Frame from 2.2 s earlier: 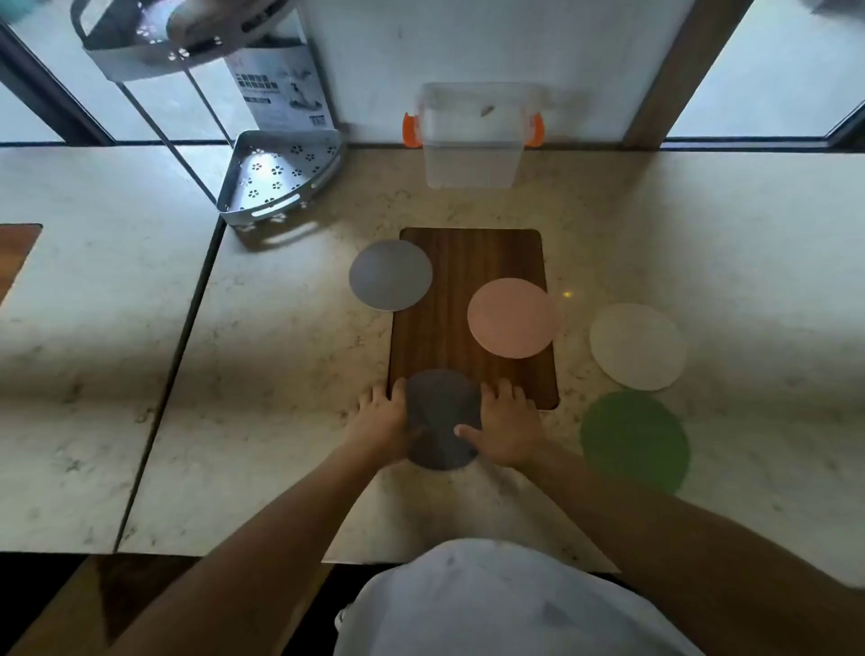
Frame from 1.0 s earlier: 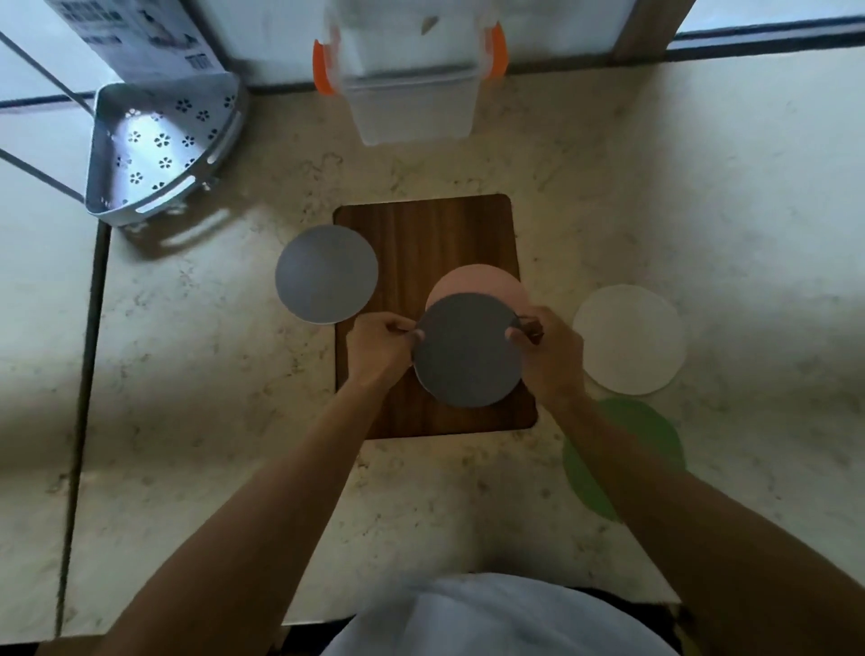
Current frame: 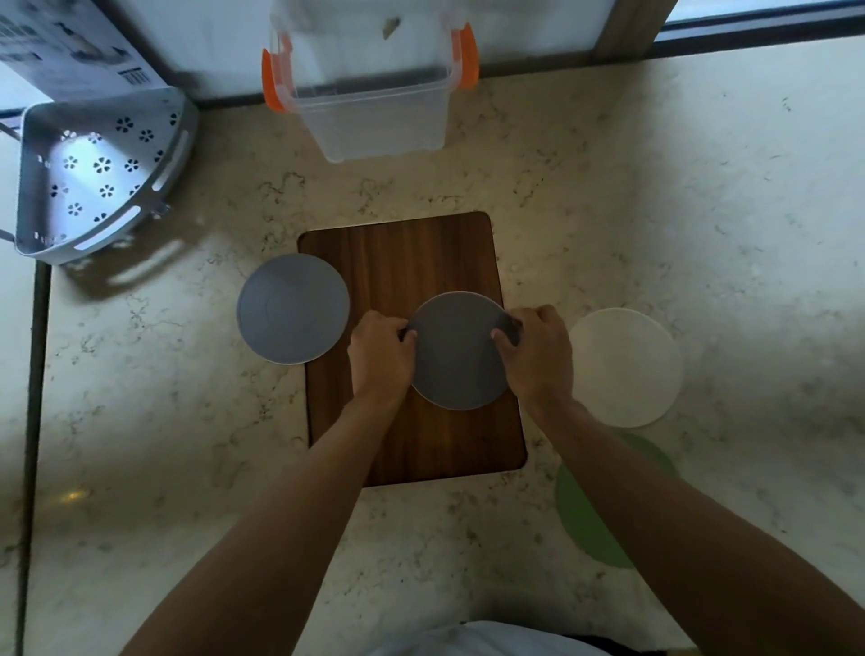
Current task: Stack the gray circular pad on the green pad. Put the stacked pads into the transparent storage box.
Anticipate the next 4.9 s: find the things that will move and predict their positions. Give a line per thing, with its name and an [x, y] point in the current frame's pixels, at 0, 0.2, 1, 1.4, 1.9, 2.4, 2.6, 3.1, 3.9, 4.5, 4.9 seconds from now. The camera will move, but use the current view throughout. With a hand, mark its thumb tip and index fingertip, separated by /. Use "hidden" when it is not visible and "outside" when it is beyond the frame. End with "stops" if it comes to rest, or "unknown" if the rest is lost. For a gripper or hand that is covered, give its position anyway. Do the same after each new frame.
dark gray round pad: [461, 350] [461, 351] [617, 369] [621, 367] [619, 367] [651, 371] [660, 374] [665, 425] [624, 505] [622, 506] [608, 503]
green round pad: [611, 499] [611, 499] [611, 499] [611, 499] [611, 499] [611, 499] [611, 499] [611, 499] [622, 465] [630, 439] [612, 435]
left hand: [410, 330]/[404, 321] [412, 331]/[405, 322] [573, 345]/[571, 340] [580, 344]/[570, 337] [581, 348]/[572, 342] [602, 357]/[593, 339] [614, 354]/[593, 332] [595, 406]/[594, 398] [575, 484]/[569, 470] [576, 494]/[563, 480] [555, 493]/[543, 464]
right hand: [494, 328]/[508, 315] [494, 325]/[510, 313] [660, 347]/[675, 340] [667, 344]/[681, 335] [659, 351]/[676, 341] [695, 353]/[713, 339] [711, 360]/[726, 343] [724, 417]/[730, 397] [681, 493]/[682, 477] [671, 502]/[686, 486] [653, 487]/[661, 465]

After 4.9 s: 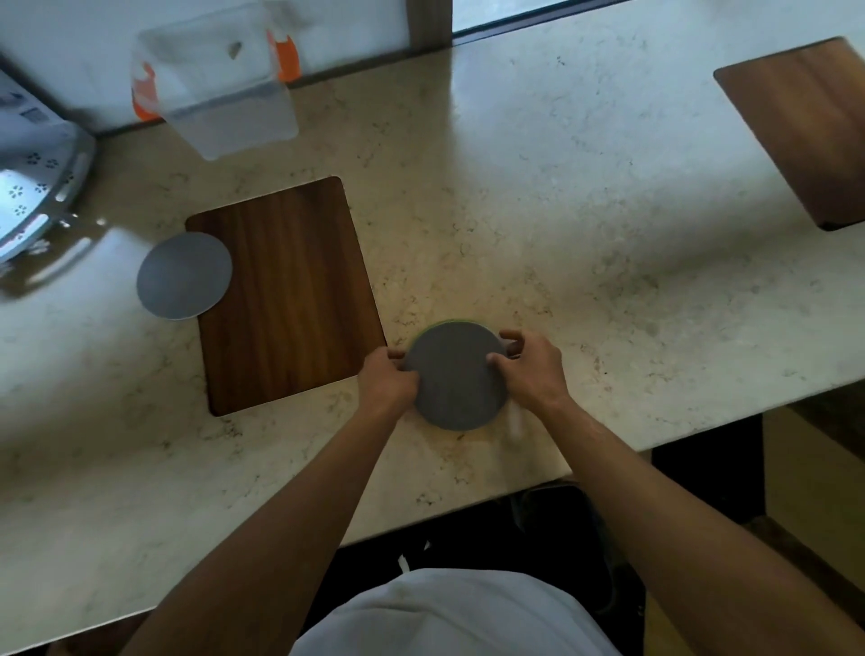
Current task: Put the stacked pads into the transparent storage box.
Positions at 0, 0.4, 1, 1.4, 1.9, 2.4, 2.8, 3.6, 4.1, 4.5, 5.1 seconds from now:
dark gray round pad: [457, 376] [334, 350] [191, 295] [187, 277] [184, 273] [184, 273] [184, 271] [123, 22] [184, 14] [208, 50] [210, 52]
green round pad: [453, 322] hidden hidden hidden hidden hidden hidden outside outside [191, 1] [198, 10]
left hand: [412, 376]/[403, 358] [282, 362]/[278, 345] [144, 308]/[135, 292] [149, 290]/[141, 285] [139, 286]/[145, 287] [147, 285]/[145, 289] [135, 277]/[137, 272] [73, 55]/[65, 35] [142, 31]/[136, 20] [157, 57]/[162, 50] [164, 46]/[165, 41]
right hand: [485, 352]/[493, 337] [353, 314]/[361, 303] [206, 259]/[214, 247] [204, 243]/[208, 239] [199, 248]/[212, 234] [205, 241]/[213, 239] [210, 234]/[211, 238] outside [237, 5]/outside [248, 38]/[244, 30] [243, 23]/[245, 16]

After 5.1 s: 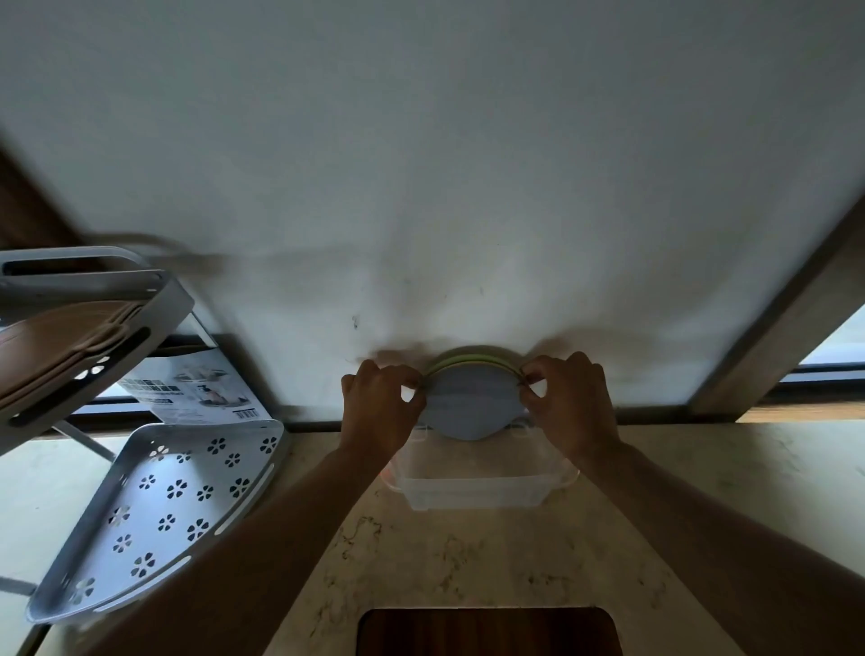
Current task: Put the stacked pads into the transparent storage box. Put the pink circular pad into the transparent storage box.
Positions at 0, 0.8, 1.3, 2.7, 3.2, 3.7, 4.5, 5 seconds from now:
bunch of pink lettered pads with hanging loops: [47, 349] [47, 349] [47, 349] [57, 293] [283, 430] [386, 487] [483, 370] [476, 395]
left hand: [420, 386]/[422, 378] [406, 406]/[373, 367] [99, 517]/[86, 429] outside outside [171, 553]/[158, 515] [427, 345]/[422, 335] [428, 377]/[421, 376]
right hand: [524, 383]/[525, 373] [498, 431]/[514, 351] [235, 485]/[285, 350] outside [192, 419]/[234, 451] [389, 510]/[420, 504] [538, 342]/[538, 338] [513, 377]/[516, 370]

